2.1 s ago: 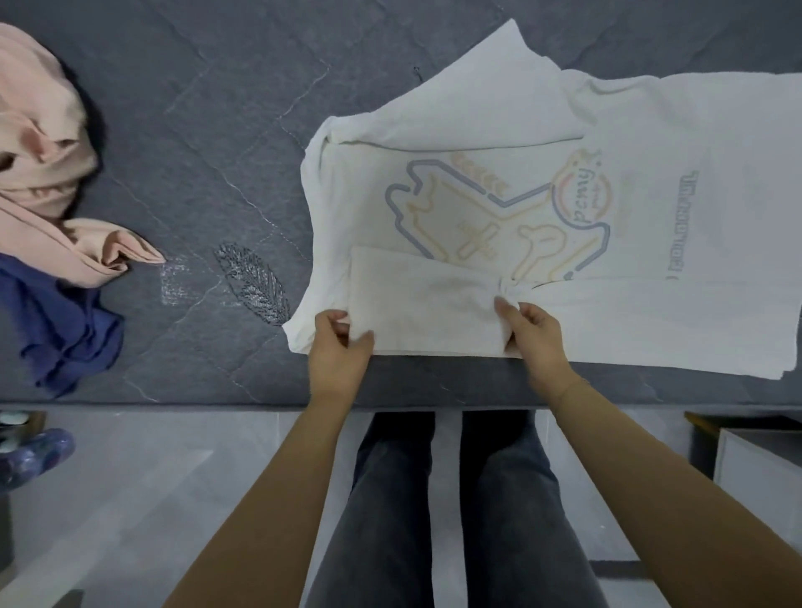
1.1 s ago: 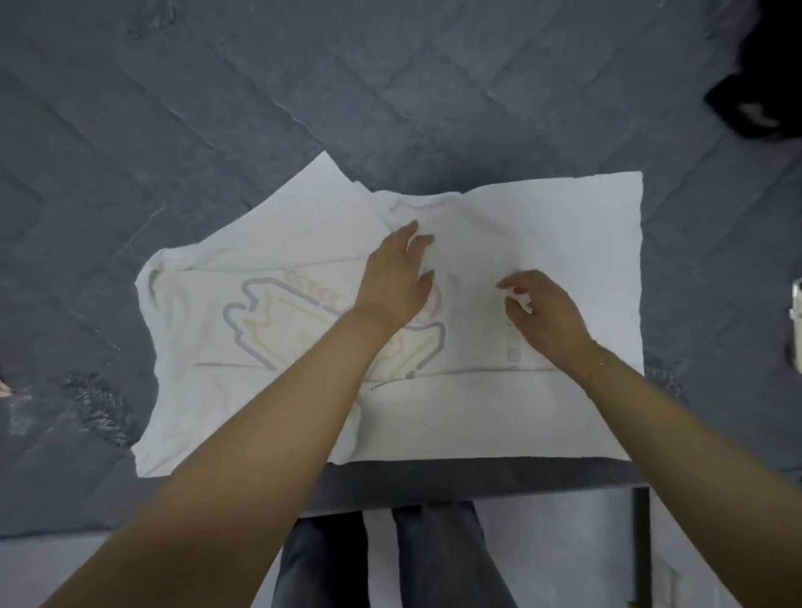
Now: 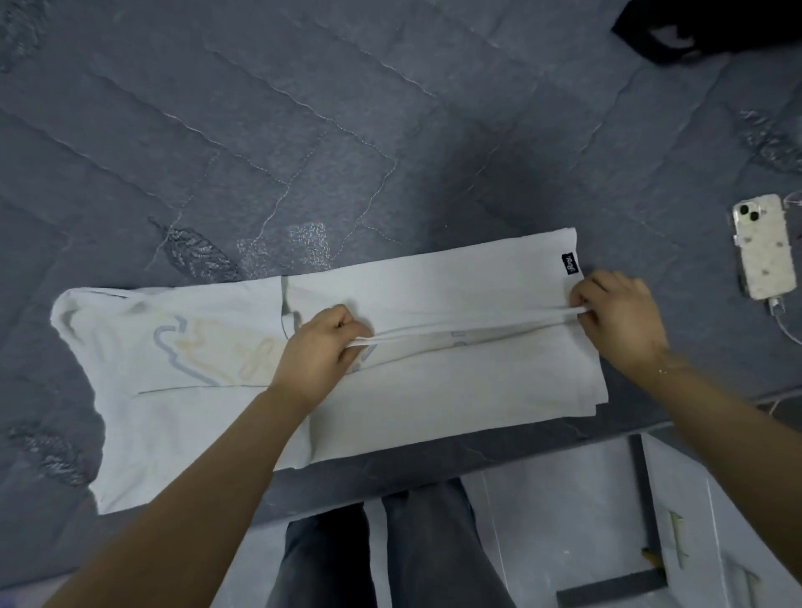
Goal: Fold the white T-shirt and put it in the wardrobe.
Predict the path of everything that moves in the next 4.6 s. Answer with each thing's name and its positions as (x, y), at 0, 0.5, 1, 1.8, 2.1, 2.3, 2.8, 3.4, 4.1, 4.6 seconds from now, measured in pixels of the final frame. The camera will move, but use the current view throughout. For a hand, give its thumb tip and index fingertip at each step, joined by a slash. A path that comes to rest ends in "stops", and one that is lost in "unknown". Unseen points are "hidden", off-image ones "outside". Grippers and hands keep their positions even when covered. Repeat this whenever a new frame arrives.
white printed T-shirt: (345, 370) (335, 373) (329, 374) (327, 364) (308, 370) (285, 382) (296, 379) (292, 378) (302, 376) (290, 376)
left hand: (356, 348)/(366, 338) (391, 327)/(394, 293) (399, 324)/(393, 278) (263, 339)/(258, 318) (194, 353)/(187, 361) (106, 373)/(98, 389) (45, 432)/(49, 456) (67, 356)/(58, 352) (123, 383)/(102, 404) (70, 329)/(78, 302)
right hand: (595, 318)/(582, 310) (491, 307)/(484, 270) (525, 280)/(546, 241) (291, 377)/(292, 373) (299, 387)/(310, 348) (280, 392)/(292, 336) (241, 404)/(243, 396) (242, 317)/(247, 303) (273, 347)/(272, 362) (209, 389)/(206, 351)

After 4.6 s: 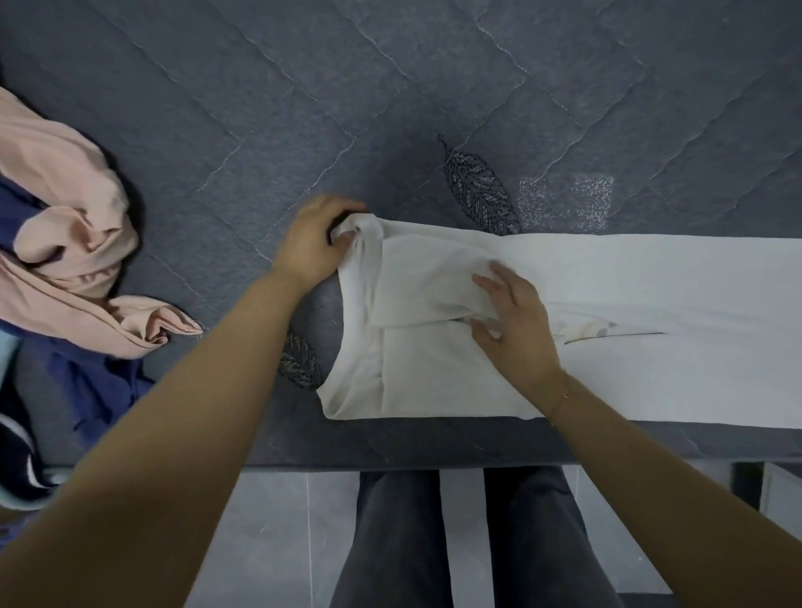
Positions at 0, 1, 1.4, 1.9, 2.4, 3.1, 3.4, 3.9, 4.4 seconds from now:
white printed T-shirt: (583, 326) (569, 322) (570, 326) (584, 326) (594, 327) (626, 329) (633, 339) (671, 344) (713, 358)
left hand: (350, 233)/(358, 208) (386, 299)/(361, 300) (370, 315)/(358, 328) (454, 305)/(453, 289) (560, 322)/(552, 298) (700, 324)/(685, 323) (695, 368)/(681, 363) outside outside
right hand: (476, 321)/(479, 283) (484, 321)/(480, 322) (530, 292)/(525, 305) (552, 321)/(554, 344) (639, 344)/(629, 333) outside outside outside/(799, 407) outside

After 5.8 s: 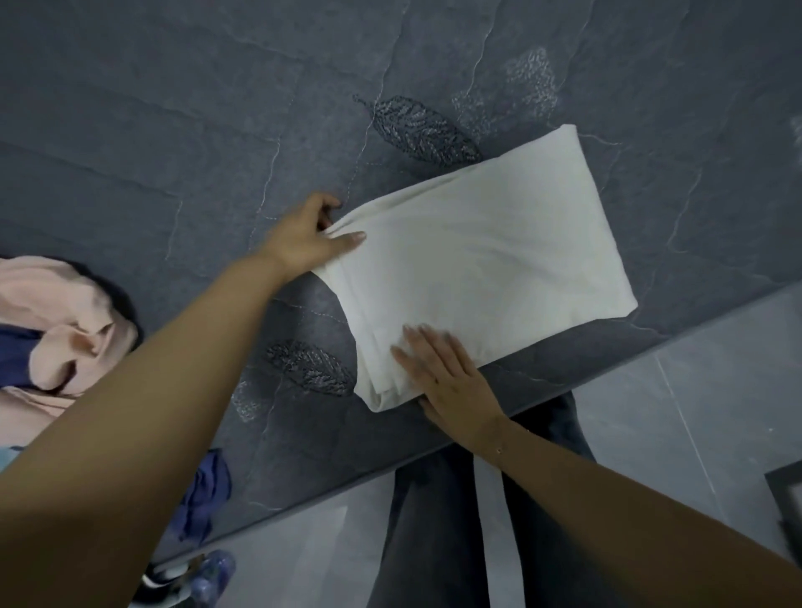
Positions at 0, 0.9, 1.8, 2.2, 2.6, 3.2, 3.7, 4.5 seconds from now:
white printed T-shirt: (476, 263) (543, 303) (499, 269) (499, 274) (500, 273) (581, 280) hidden hidden
left hand: (361, 238)/(344, 216) (376, 130)/(415, 133) (397, 383)/(393, 385) (408, 346)/(390, 331) (448, 177)/(453, 191) (536, 160)/(526, 172) unknown
right hand: (432, 396)/(403, 344) (736, 146)/(687, 170) (558, 394)/(559, 415) (572, 366)/(581, 357) (577, 189)/(569, 190) (738, 195)/(704, 196) unknown

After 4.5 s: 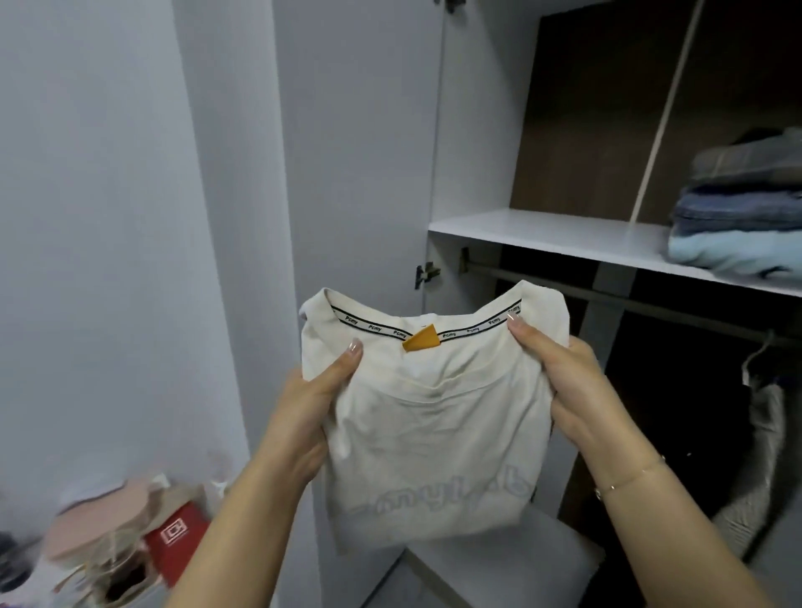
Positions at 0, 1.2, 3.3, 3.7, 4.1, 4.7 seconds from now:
white printed T-shirt: (432, 426) outside outside outside outside outside
left hand: (361, 345)/(367, 344) (751, 3)/(758, 10) (731, 134)/(744, 143) (731, 157)/(739, 149) (748, 131)/(765, 127) (730, 149)/(748, 143)
right hand: (509, 320)/(501, 325) outside outside outside outside (783, 119)/(794, 116)

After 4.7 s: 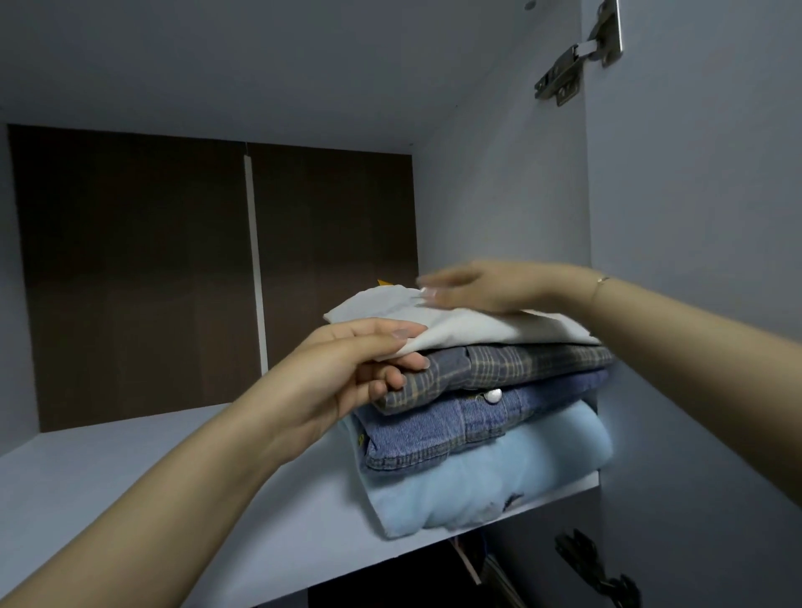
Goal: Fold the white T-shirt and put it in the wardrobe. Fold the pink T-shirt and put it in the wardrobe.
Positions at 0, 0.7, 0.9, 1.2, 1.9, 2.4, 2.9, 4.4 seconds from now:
left hand: (405, 343)/(425, 336) (389, 589)/(404, 494) outside/(458, 607) outside unknown
right hand: (421, 293)/(416, 286) (514, 469)/(501, 378) outside/(636, 561) unknown

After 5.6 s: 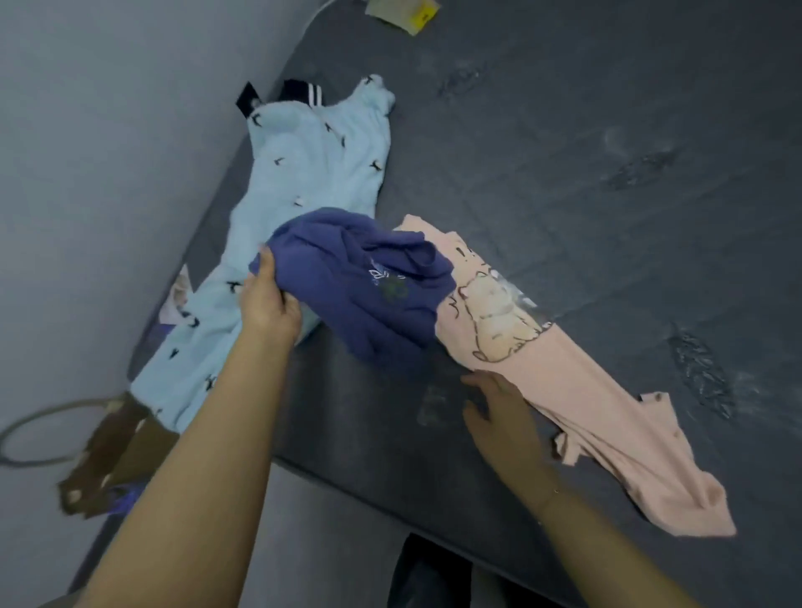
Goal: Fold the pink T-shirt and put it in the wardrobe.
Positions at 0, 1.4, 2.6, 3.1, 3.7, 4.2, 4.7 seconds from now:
pink T-shirt: (564, 382) (516, 400) (576, 414) (591, 416) hidden hidden hidden
navy blue T-shirt: (357, 282) (308, 257) (308, 257) (308, 257) (308, 257) hidden hidden
left hand: (266, 244)/(287, 242) (433, 380)/(445, 387) (525, 329)/(511, 322) (511, 314)/(520, 328) unknown
right hand: (472, 407)/(463, 381) (560, 466)/(547, 457) (538, 349)/(555, 363) (602, 412)/(581, 400) unknown

